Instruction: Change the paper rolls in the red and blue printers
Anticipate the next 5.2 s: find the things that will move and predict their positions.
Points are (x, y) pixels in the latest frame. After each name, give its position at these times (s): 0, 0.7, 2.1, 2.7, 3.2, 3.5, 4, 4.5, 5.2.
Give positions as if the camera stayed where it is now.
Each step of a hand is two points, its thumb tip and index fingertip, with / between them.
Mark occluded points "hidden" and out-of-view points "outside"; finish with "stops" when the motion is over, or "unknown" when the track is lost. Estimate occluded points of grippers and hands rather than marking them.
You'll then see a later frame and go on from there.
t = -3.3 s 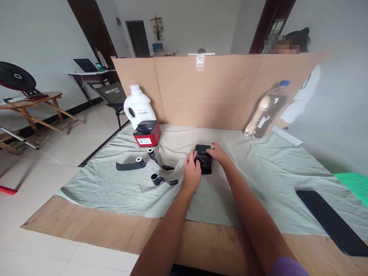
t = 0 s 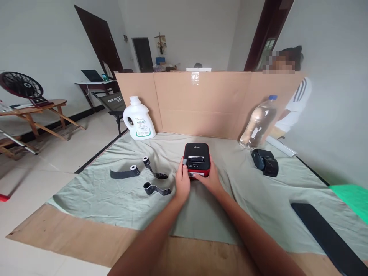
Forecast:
black paper roll with white end: hidden hidden hidden hidden hidden (198, 149) hidden hidden (170, 141)
left hand: (184, 165)/(184, 156) (187, 165)/(185, 155) (184, 169)/(188, 156) (188, 173)/(191, 159) (189, 173)/(192, 159) (189, 173)/(192, 160) (190, 173)/(190, 156) (190, 173)/(195, 162) (190, 172)/(187, 155)
right hand: (195, 173)/(209, 153) (195, 172)/(211, 155) (198, 173)/(203, 160) (197, 173)/(202, 162) (199, 173)/(202, 161) (205, 168)/(205, 159) (203, 147)/(201, 150) (199, 158)/(197, 158) (170, 140)/(173, 141)

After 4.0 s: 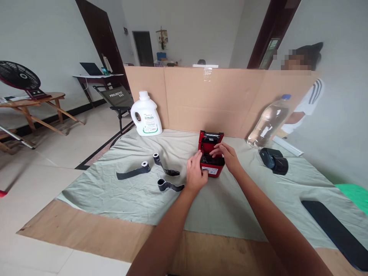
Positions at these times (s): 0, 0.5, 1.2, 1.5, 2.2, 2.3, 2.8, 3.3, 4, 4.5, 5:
black paper roll with white end: hidden hidden (185, 138) (164, 138) (163, 145) stops
thin black paper roll with wide core: (163, 185) (163, 185) (163, 185) (163, 185) (163, 185) (163, 185) (163, 176) (198, 145) (209, 154) stops
left hand: (203, 170)/(203, 153) (203, 171)/(208, 159) (203, 170)/(200, 152) (208, 166)/(202, 154) (205, 170)/(201, 152) (205, 171)/(201, 152) (204, 171)/(201, 153) (204, 170)/(203, 156) (204, 170)/(206, 158) (204, 170)/(207, 158) (204, 170)/(208, 161)
right hand: (218, 144)/(215, 147) (210, 155)/(208, 156) (185, 137)/(187, 138) (164, 140)/(165, 136) (153, 157)/(156, 157) (152, 166)/(155, 165) (163, 175)/(164, 174) (198, 140)/(199, 145) (208, 149)/(209, 151) (211, 147)/(212, 147) (220, 140)/(218, 140)

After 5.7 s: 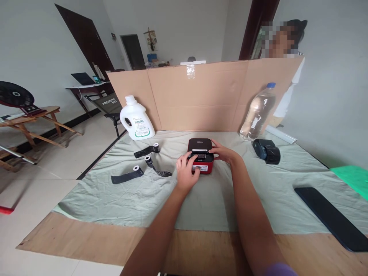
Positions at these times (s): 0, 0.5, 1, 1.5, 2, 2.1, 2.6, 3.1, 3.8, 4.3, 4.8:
left hand: (195, 167)/(197, 156) (194, 162)/(191, 150) (193, 161)/(192, 154) (193, 162)/(191, 151) (192, 161)/(191, 153) (192, 161)/(191, 154) (192, 162)/(191, 152) (191, 160)/(192, 155) (193, 153)/(194, 148) stops

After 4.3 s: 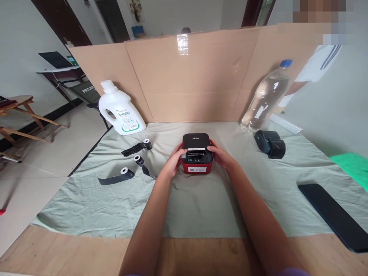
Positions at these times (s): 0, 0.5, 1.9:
black paper roll with white end: (147, 144) (147, 144) (130, 138)
left hand: (187, 151)/(187, 142) (187, 151)/(187, 143) (131, 140)/(131, 134)

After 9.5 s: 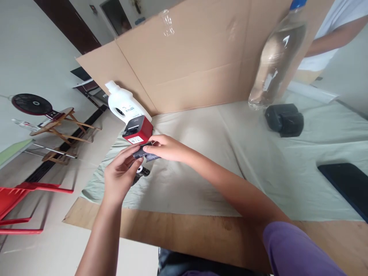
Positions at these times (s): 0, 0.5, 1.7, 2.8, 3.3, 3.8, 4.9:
red and black printer: (137, 130) (137, 130) (137, 130) (137, 130) (137, 131) (162, 125) (191, 141)
black paper roll with white end: (143, 153) (156, 150) (160, 154) (149, 175) stops
left hand: (145, 160)/(140, 147) (154, 155)/(151, 147) (156, 157)/(155, 151) (131, 167)/(130, 159) (126, 129)/(129, 131) (146, 129)/(148, 123) (175, 147)/(175, 135)
right hand: (143, 149)/(144, 151) (156, 152)/(155, 147) (159, 156)/(156, 148) (172, 139)/(173, 136) (135, 139)/(139, 127) (152, 140)/(168, 115) unknown

